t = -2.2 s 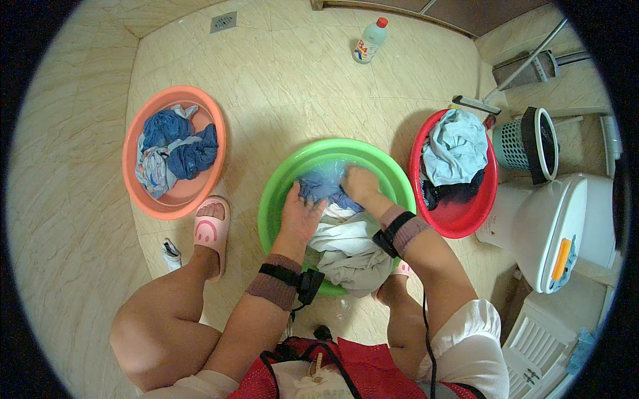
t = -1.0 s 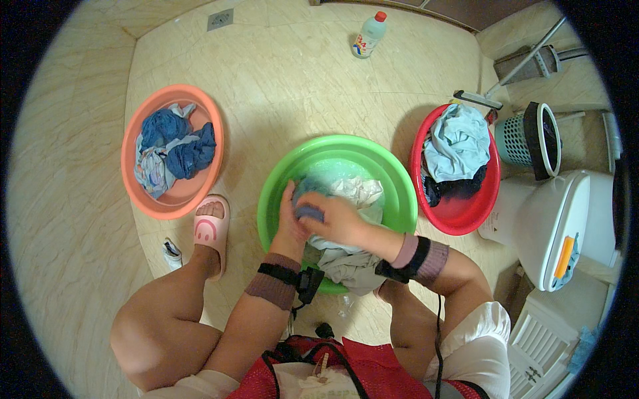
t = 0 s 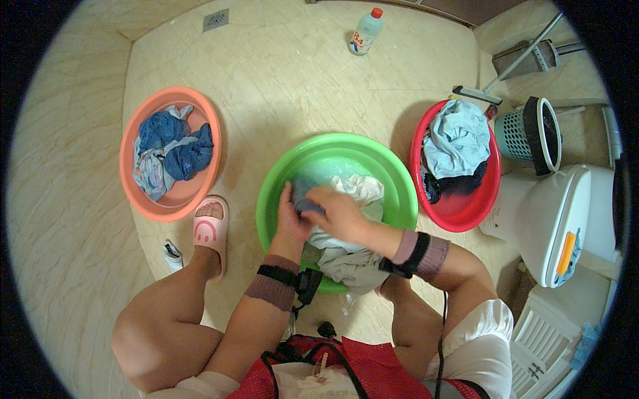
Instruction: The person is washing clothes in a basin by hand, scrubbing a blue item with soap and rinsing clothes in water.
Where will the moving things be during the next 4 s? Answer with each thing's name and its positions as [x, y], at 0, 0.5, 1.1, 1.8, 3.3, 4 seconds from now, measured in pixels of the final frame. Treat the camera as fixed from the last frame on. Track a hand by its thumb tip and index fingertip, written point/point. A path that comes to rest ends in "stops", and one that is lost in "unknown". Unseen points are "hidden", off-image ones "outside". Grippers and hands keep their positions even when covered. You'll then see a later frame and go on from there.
small blue garment with gray lining: [306, 197] [335, 182] [312, 200] [321, 177] [329, 192] [311, 200]
left hand: [289, 184]/[304, 177] [297, 181]/[307, 180] [301, 183]/[319, 181] [301, 180]/[310, 178] [311, 180]/[327, 177] [302, 181]/[320, 178]
right hand: [308, 214]/[310, 200] [352, 170]/[360, 164] [302, 236]/[306, 222] [333, 180]/[339, 174] [331, 178]/[343, 173] [305, 230]/[313, 216]

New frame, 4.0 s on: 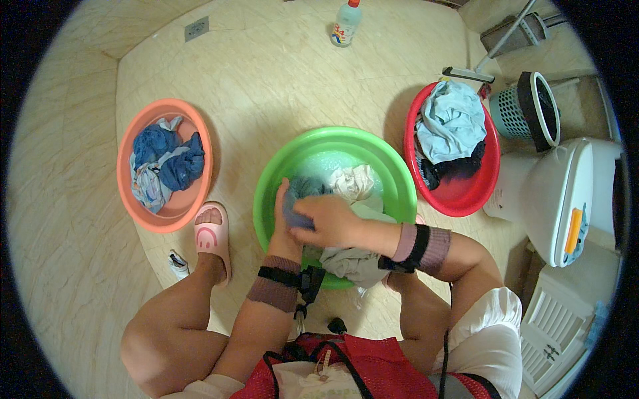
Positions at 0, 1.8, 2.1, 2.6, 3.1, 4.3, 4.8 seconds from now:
small blue garment with gray lining: [301, 199] [305, 177] [290, 194] [323, 176] [290, 196] [326, 178] [297, 193]
left hand: [291, 180]/[309, 175] [287, 180]/[298, 177] [292, 187]/[303, 179] [288, 177]/[295, 177] [281, 184]/[297, 177] [282, 173]/[294, 169] [279, 176]/[299, 172]
right hand: [297, 230]/[304, 215] [310, 187]/[318, 175] [290, 207]/[301, 196] [337, 171]/[344, 158] [298, 209]/[296, 191] [334, 166]/[345, 159] [293, 217]/[299, 201]

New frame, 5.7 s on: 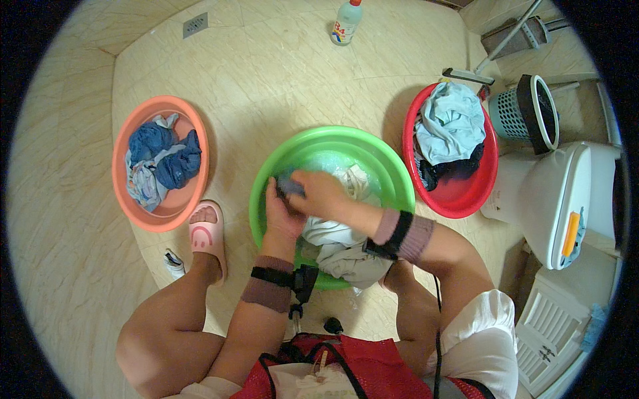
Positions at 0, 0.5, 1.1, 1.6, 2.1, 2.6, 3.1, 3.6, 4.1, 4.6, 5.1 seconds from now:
small blue garment with gray lining: [290, 188] [329, 174] [295, 200] [329, 178] [297, 197] [326, 175] [309, 196] [320, 171] [312, 192] [318, 171] [320, 190]
left hand: [276, 178]/[296, 173] [293, 175]/[302, 172] [286, 178]/[305, 178] [290, 176]/[295, 177] [293, 183]/[308, 177] [294, 177]/[297, 177] [294, 178]/[309, 175] [289, 176]/[296, 175] [289, 178]/[304, 173] [286, 177]/[294, 176] [294, 177]/[309, 171]
right hand: [293, 197]/[303, 187] [337, 165]/[348, 163] [288, 227]/[294, 212] [341, 174]/[353, 168] [296, 212]/[306, 201] [343, 172]/[353, 170] [306, 192]/[317, 182] [334, 173]/[342, 164] [307, 182]/[316, 172] [331, 175]/[337, 167] [316, 176]/[327, 169]

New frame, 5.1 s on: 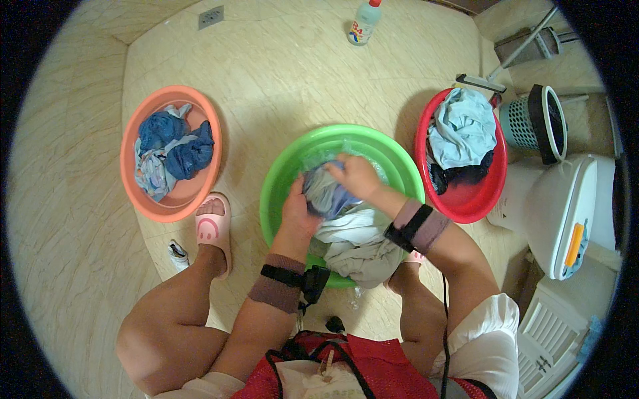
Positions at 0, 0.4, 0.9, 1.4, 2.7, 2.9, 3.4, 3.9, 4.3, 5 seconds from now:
small blue garment with gray lining: [326, 189] [330, 171] [309, 188] [331, 172] [299, 195] [322, 186] [332, 167] [340, 177] [343, 174] [328, 177]
left hand: [299, 174]/[315, 169] [290, 174]/[297, 170] [289, 175]/[305, 171] [292, 175]/[300, 173] [288, 176]/[305, 173] [302, 173]/[313, 171] [314, 184]/[310, 177] [346, 192]/[351, 178] [320, 182]/[322, 178] [287, 169]/[311, 161]
right hand: [322, 174]/[332, 168] [341, 174]/[355, 167] [304, 189]/[319, 182] [345, 172]/[355, 166] [295, 217]/[304, 204] [321, 175]/[333, 169] [342, 151]/[349, 152] [349, 146]/[333, 155] [358, 180]/[347, 159] [326, 182]/[323, 170]

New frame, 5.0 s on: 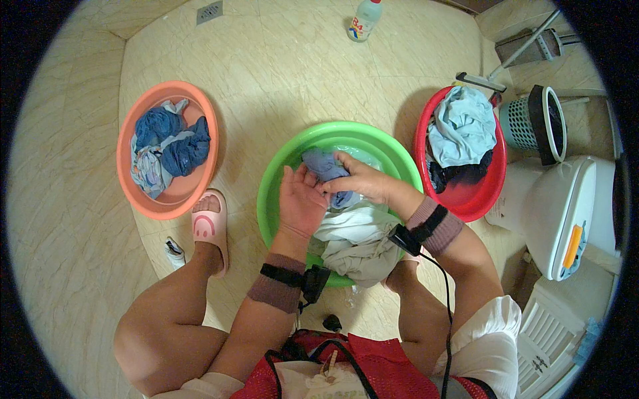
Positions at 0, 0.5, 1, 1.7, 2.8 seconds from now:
small blue garment with gray lining: [329, 175] [341, 162] [335, 163] [306, 197] [317, 195]
left hand: [288, 166]/[313, 158] [354, 192]/[348, 182] [321, 186]/[322, 181] [293, 179]/[310, 179] [299, 177]/[314, 174]
right hand: [327, 179]/[325, 167] [351, 146]/[335, 149] [353, 177]/[362, 161] [307, 221]/[304, 203] [314, 189]/[318, 169]

